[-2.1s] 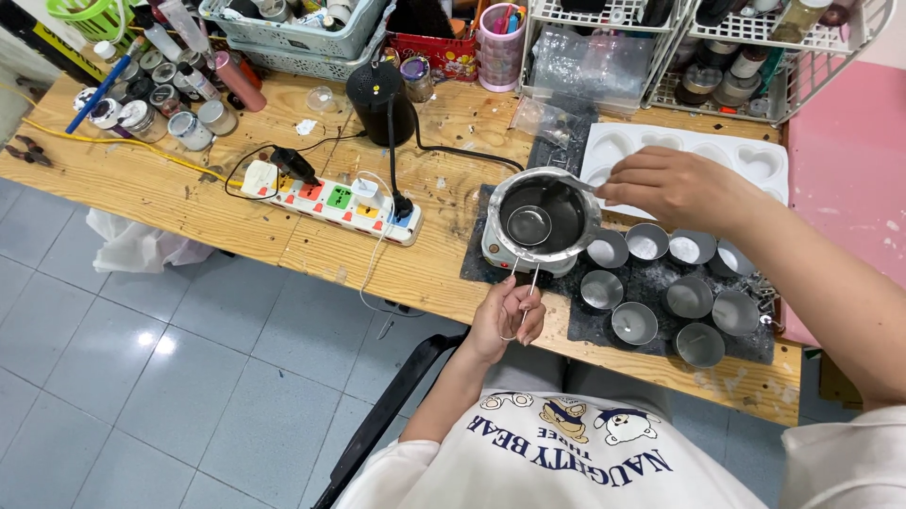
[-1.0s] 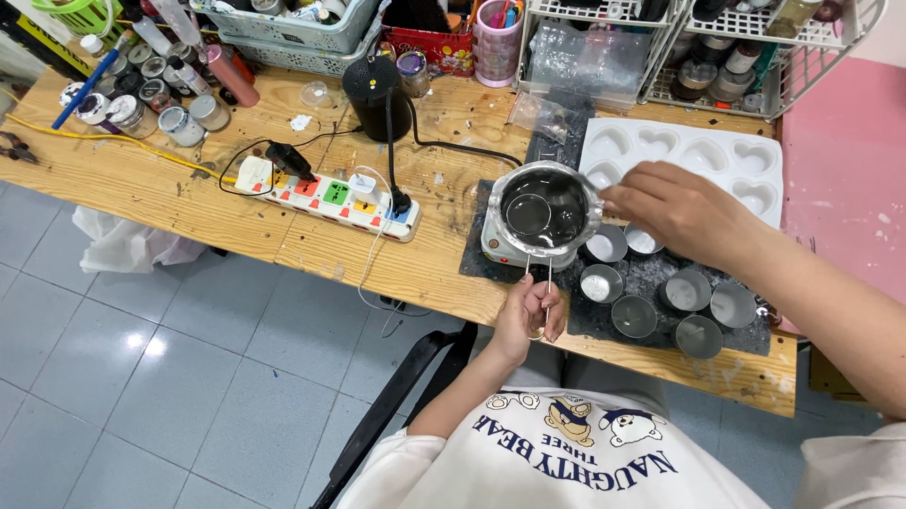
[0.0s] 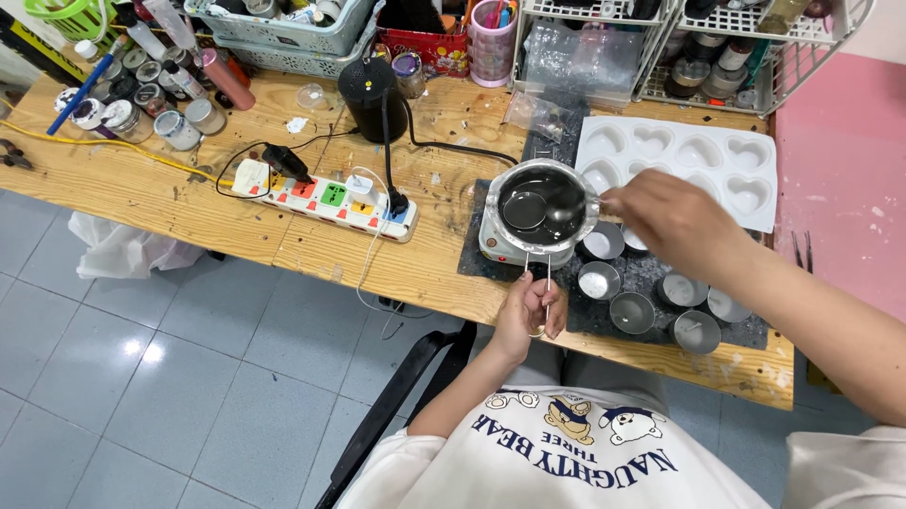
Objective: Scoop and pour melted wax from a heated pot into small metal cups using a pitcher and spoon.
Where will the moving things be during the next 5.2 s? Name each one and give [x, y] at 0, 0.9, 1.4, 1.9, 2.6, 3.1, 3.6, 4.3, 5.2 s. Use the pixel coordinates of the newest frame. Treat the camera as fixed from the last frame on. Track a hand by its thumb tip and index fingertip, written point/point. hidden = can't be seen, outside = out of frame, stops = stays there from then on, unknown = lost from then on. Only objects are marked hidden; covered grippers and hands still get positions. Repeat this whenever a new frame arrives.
metal spoon: [580, 208] [620, 201] [637, 188] [627, 193] [591, 198] [611, 168] [557, 191] [540, 183] [522, 194]
small metal cup: [524, 211] [530, 206] [530, 206] [530, 206] [530, 206] [530, 206] [533, 205] [525, 228] [539, 228]
left hand: [522, 271]/[540, 305] [539, 273]/[563, 305] [545, 274]/[573, 302] [553, 274]/[581, 300] [557, 273]/[586, 297] [536, 270]/[550, 297] [466, 238]/[484, 231] [449, 207]/[467, 208] [451, 205]/[466, 209]
right hand: [613, 224]/[607, 208] [671, 234]/[663, 228] [686, 227]/[680, 219] [674, 231]/[668, 226] [646, 233]/[611, 213] [645, 172]/[630, 163] [559, 166]/[575, 168] [549, 183]/[549, 179] [543, 188]/[533, 187]

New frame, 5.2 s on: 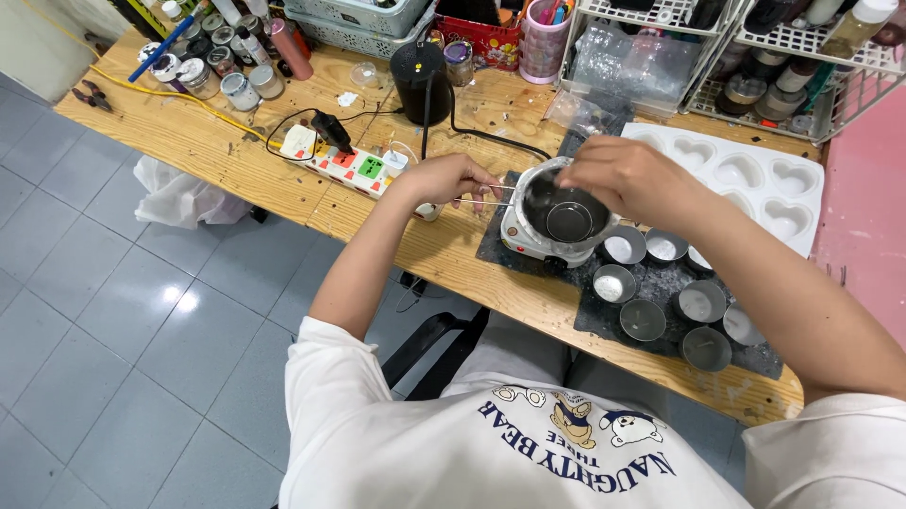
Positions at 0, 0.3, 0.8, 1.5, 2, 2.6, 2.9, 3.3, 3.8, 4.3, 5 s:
metal spoon: [555, 184] [568, 207] [570, 237] [601, 217] [604, 204] [621, 212] [625, 191] [622, 210] [607, 190] [596, 197] [593, 192]
small metal cup: [568, 222] [573, 223] [579, 213] [563, 199] [566, 199] [567, 195] [588, 194] [572, 223] [576, 214] [575, 204] [576, 195]
left hand: [483, 191]/[498, 197] [480, 190]/[498, 197] [481, 192]/[497, 201] [515, 271]/[526, 275] [572, 280]/[581, 285] [594, 280]/[598, 276] stops
right hand: [576, 181]/[566, 178] [600, 217]/[570, 212] [612, 250]/[581, 247] [644, 198]/[629, 203] [641, 209]/[642, 207] [661, 181]/[643, 194] [676, 167]/[658, 177] [657, 192]/[644, 199] [646, 200]/[638, 194] [613, 228]/[601, 212] [613, 228]/[597, 209]

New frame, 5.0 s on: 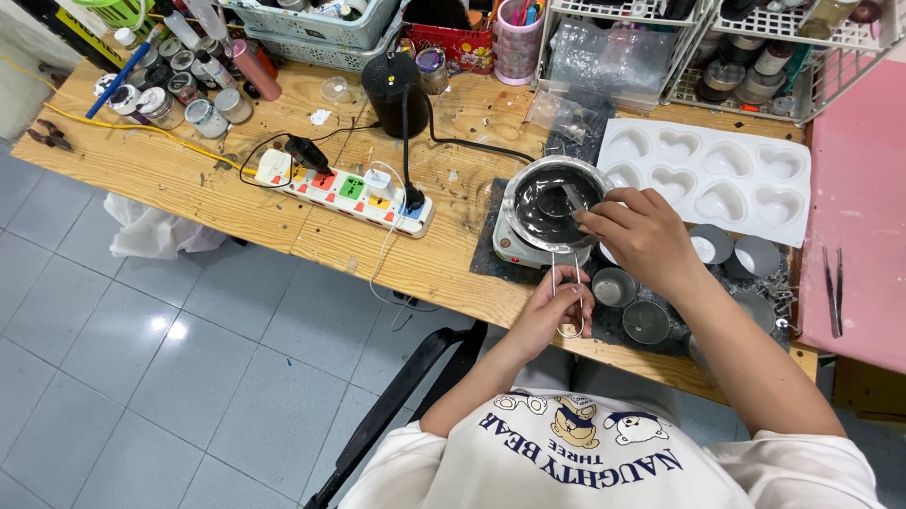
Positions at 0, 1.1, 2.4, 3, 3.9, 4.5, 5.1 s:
metal spoon: [573, 199] [591, 207] [564, 199] [577, 209] [596, 210] [600, 204] [595, 179]
small metal cup: [556, 202] [569, 211] [563, 209] [562, 216] [566, 220] [556, 221] [547, 221]
right hand: [597, 233]/[579, 216] [608, 236]/[604, 222] [581, 220]/[571, 208] [585, 227]/[582, 215] [625, 193]/[615, 203] [641, 193]/[628, 202] [623, 199]/[621, 193]

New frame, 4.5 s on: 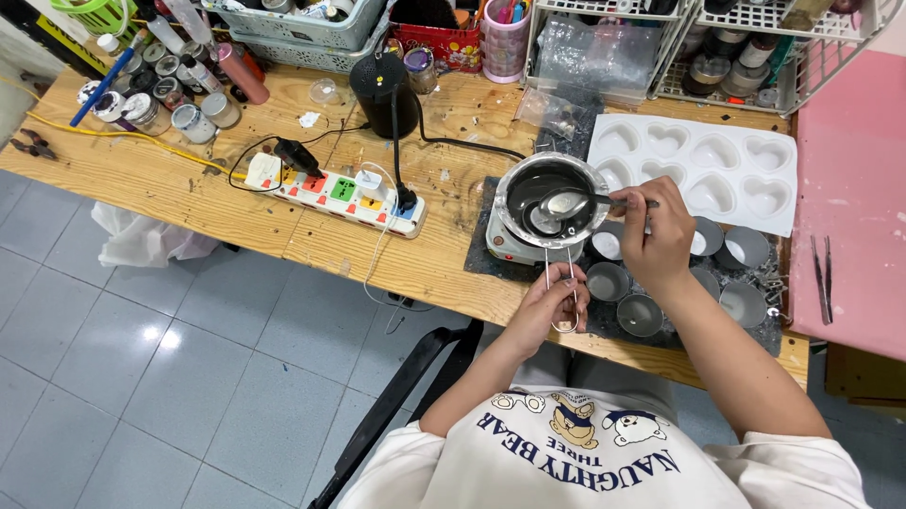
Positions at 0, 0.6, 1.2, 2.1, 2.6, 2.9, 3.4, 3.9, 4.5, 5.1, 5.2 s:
metal spoon: [592, 199] [586, 175] [578, 190] [615, 203] stops
small metal cup: [548, 218] [539, 218] [539, 218] [539, 218] [539, 218] [539, 218] [539, 218] [566, 221] [586, 219] stops
black tweezers: [822, 280] [822, 280] [822, 280] [842, 279] [736, 260] [604, 216] [562, 214] [612, 221] [642, 240] stops
left hand: [571, 280]/[581, 281] [571, 281]/[580, 282] [572, 280]/[580, 281] [594, 279]/[601, 279] [590, 282]/[598, 282] [588, 281]/[595, 284] [585, 281]/[593, 285] [584, 281]/[592, 283] [578, 280]/[587, 284] stops
right hand: [632, 188]/[619, 197] [614, 195]/[612, 189] [591, 212]/[590, 202] [827, 296]/[860, 297] [726, 275]/[725, 258] [597, 227]/[615, 227] [575, 218]/[587, 213] [622, 232]/[636, 229] [640, 245]/[646, 244] stops

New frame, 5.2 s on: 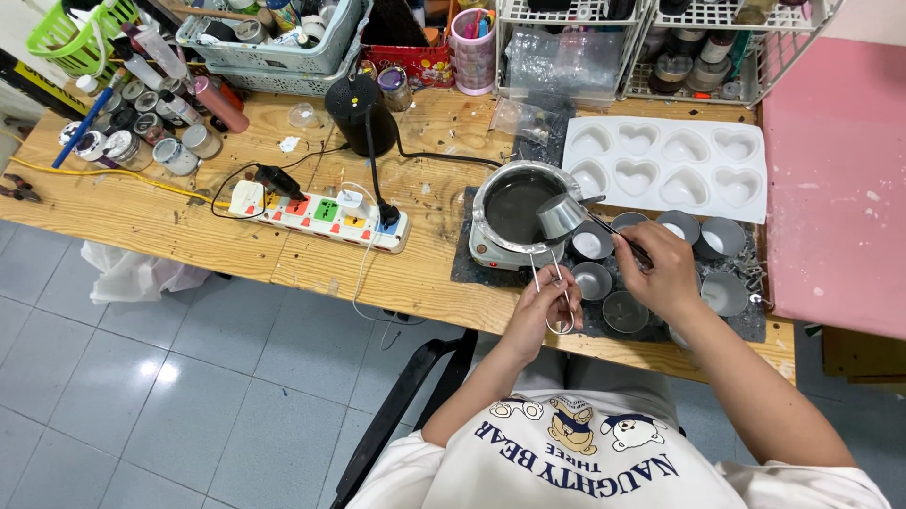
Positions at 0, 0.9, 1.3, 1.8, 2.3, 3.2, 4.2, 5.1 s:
metal spoon: [589, 201] [589, 201] [589, 201] [589, 201] [589, 201] [589, 201] [589, 201] [577, 222]
small metal cup: [561, 216] [556, 223] [554, 226] [554, 224] [547, 208] [639, 270] stops
black tweezers: [616, 235] [611, 241] [607, 243] [606, 240] [595, 210] [674, 254] hidden [811, 252]
right hand: [615, 239]/[622, 238] [612, 245]/[617, 242] [609, 247]/[615, 244] [609, 246]/[615, 243] [606, 220]/[615, 218] [681, 257]/[693, 254] [764, 222]/[776, 209] [601, 210]/[594, 209]

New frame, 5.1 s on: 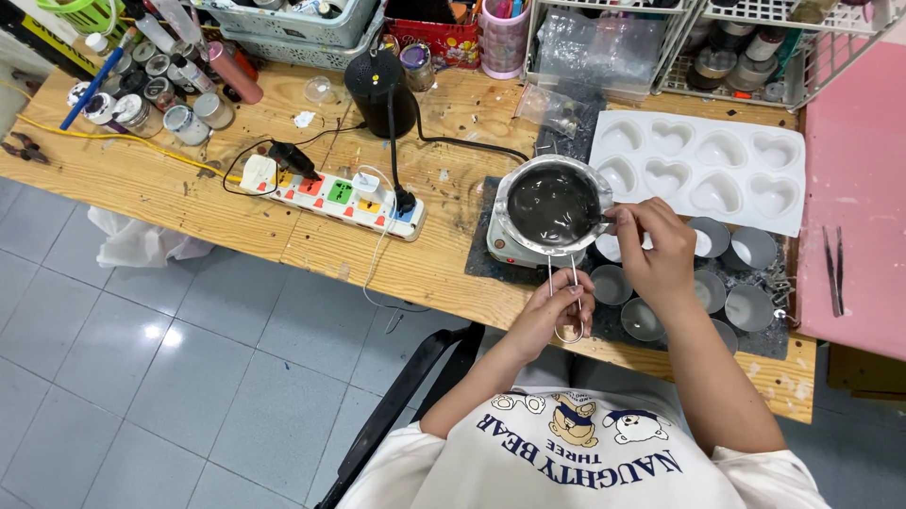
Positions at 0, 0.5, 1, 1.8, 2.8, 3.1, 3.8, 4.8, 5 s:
metal spoon: [595, 225] [589, 203] [585, 200] [568, 218] [573, 214] [566, 215] [579, 211] [577, 233] [587, 229]
left hand: [577, 286]/[587, 291] [576, 285]/[585, 291] [574, 283]/[585, 290] [563, 276]/[580, 288] [562, 280]/[578, 289] [567, 282]/[581, 288] [579, 281]/[585, 292] [568, 285]/[575, 294] [561, 287]/[568, 297]
right hand: [619, 212]/[612, 211] [640, 199]/[624, 198] [609, 218]/[607, 212] [590, 228]/[584, 221] [603, 227]/[597, 217] [589, 232]/[583, 218] [603, 227]/[600, 218] [606, 239]/[601, 232] [617, 246]/[617, 236]

